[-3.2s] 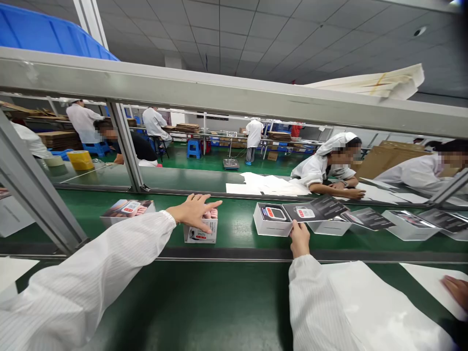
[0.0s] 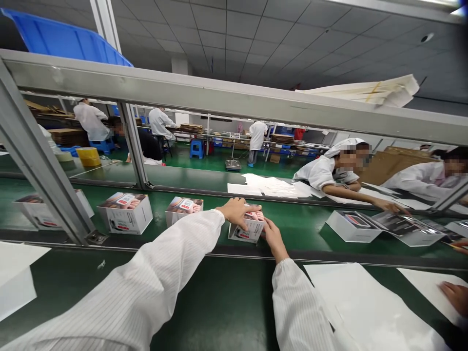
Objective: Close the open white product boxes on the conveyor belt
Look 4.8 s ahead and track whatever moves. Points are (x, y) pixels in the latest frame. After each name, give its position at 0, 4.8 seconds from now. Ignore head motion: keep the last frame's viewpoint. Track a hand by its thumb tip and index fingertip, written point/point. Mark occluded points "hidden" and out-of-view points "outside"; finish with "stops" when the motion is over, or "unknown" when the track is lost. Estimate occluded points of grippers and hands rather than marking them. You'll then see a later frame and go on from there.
white product box: (247, 226) (33, 205)
left hand: (249, 231)/(260, 206) (250, 301)/(257, 277)

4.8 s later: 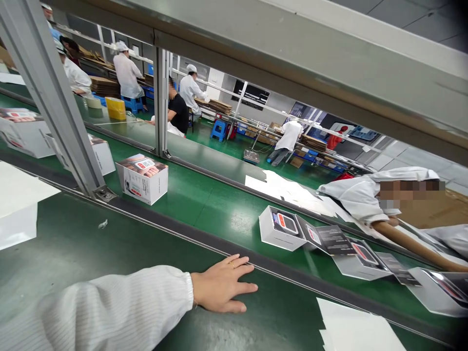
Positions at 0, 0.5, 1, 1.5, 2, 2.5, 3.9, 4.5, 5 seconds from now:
white product box: (282, 229) (282, 229) (255, 215) (253, 210) (230, 217) (132, 164) stops
white product box: (360, 261) (360, 261) (360, 261) (360, 261) (360, 261) (304, 234) (247, 226) (235, 221) (221, 204)
left hand: (246, 313)/(260, 289) (246, 270)/(255, 248) (232, 222)/(233, 201) (228, 229)/(247, 207) (234, 226)/(252, 201) (251, 233)/(264, 218) (251, 231)/(273, 210) (240, 227)/(261, 211) (243, 297)/(268, 286)

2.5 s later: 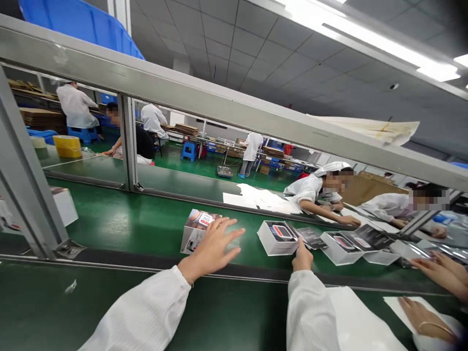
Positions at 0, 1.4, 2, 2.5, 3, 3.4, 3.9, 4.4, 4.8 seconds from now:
white product box: (278, 238) (228, 246) (217, 244) (91, 217) stops
white product box: (341, 248) (341, 248) (341, 248) (341, 248) (341, 248) (341, 248) (341, 248) (274, 236) (244, 231)
left hand: (236, 249)/(244, 233) (236, 247)/(251, 223) (226, 246)/(241, 226) (241, 316)/(259, 296) (241, 320)/(255, 298) (241, 319)/(255, 298) (241, 318)/(255, 299) (242, 323)/(255, 299) (237, 287)/(249, 281)
right hand: (298, 236)/(299, 239) (248, 238)/(245, 238) (255, 251)/(251, 250) (252, 252)/(246, 252) stops

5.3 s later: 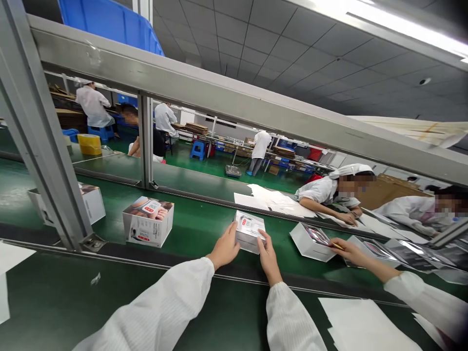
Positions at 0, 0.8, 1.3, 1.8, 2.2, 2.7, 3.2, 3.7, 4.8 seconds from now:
white product box: (249, 232) (234, 242) (211, 234) stops
white product box: (313, 242) (313, 242) (292, 238) (286, 244) (284, 243) (274, 243) (270, 248) (235, 243) (175, 225)
left hand: (237, 243)/(240, 221) (223, 245)/(242, 222) (225, 242)/(236, 218) (254, 266)/(266, 252) (255, 253)/(266, 240) (243, 256)/(248, 228) (246, 247)/(262, 220) (225, 246)/(240, 218) (261, 314)/(271, 297)
right hand: (260, 238)/(260, 231) (268, 245)/(265, 240) (307, 236)/(306, 241) (300, 247)/(297, 240) (287, 247)/(285, 238) (270, 245)/(272, 235) unknown

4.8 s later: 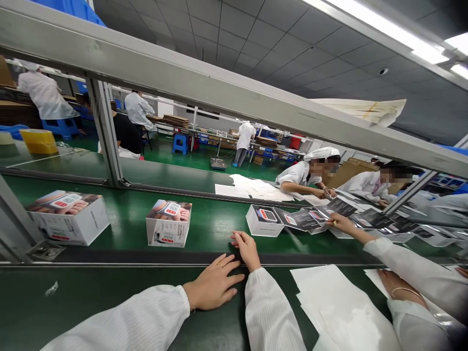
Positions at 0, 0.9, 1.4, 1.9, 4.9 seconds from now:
white product box: (264, 221) (248, 219) (238, 220) (231, 220) (67, 206)
white product box: (311, 222) (311, 222) (311, 222) (311, 222) (233, 214)
left hand: (237, 294)/(247, 278) (231, 289)/(244, 273) (218, 226)/(219, 205) (216, 232)/(232, 209) (204, 221)/(207, 211)
right hand: (236, 232)/(232, 233) (266, 218)/(261, 222) (249, 225)/(248, 218) unknown

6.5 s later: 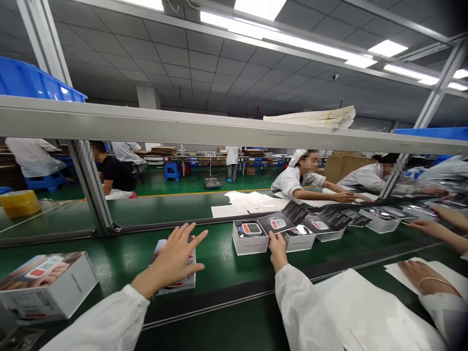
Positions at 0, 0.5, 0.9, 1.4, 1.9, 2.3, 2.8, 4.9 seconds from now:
white product box: (250, 236) (234, 237) (227, 249) (200, 262) (179, 263) stops
white product box: (296, 237) (296, 237) (296, 237) (269, 240) (258, 239) (252, 241) (231, 256) (70, 285)
white product box: (380, 220) (380, 220) (380, 220) (380, 220) (380, 220) (380, 220) (380, 220) (238, 236)
left hand: (200, 264)/(206, 232) (225, 256)/(226, 230) (220, 262)/(232, 229) (198, 269)/(211, 235) (235, 256)/(242, 231) (242, 261)/(239, 232) (229, 267)/(239, 231) (243, 302)/(249, 279)
right hand: (271, 228)/(268, 228) (242, 241)/(244, 230) (241, 236)/(233, 234) (290, 237)/(290, 239) (270, 239)/(271, 230) (260, 242)/(260, 233) (245, 237)/(241, 233) (262, 236)/(261, 231)

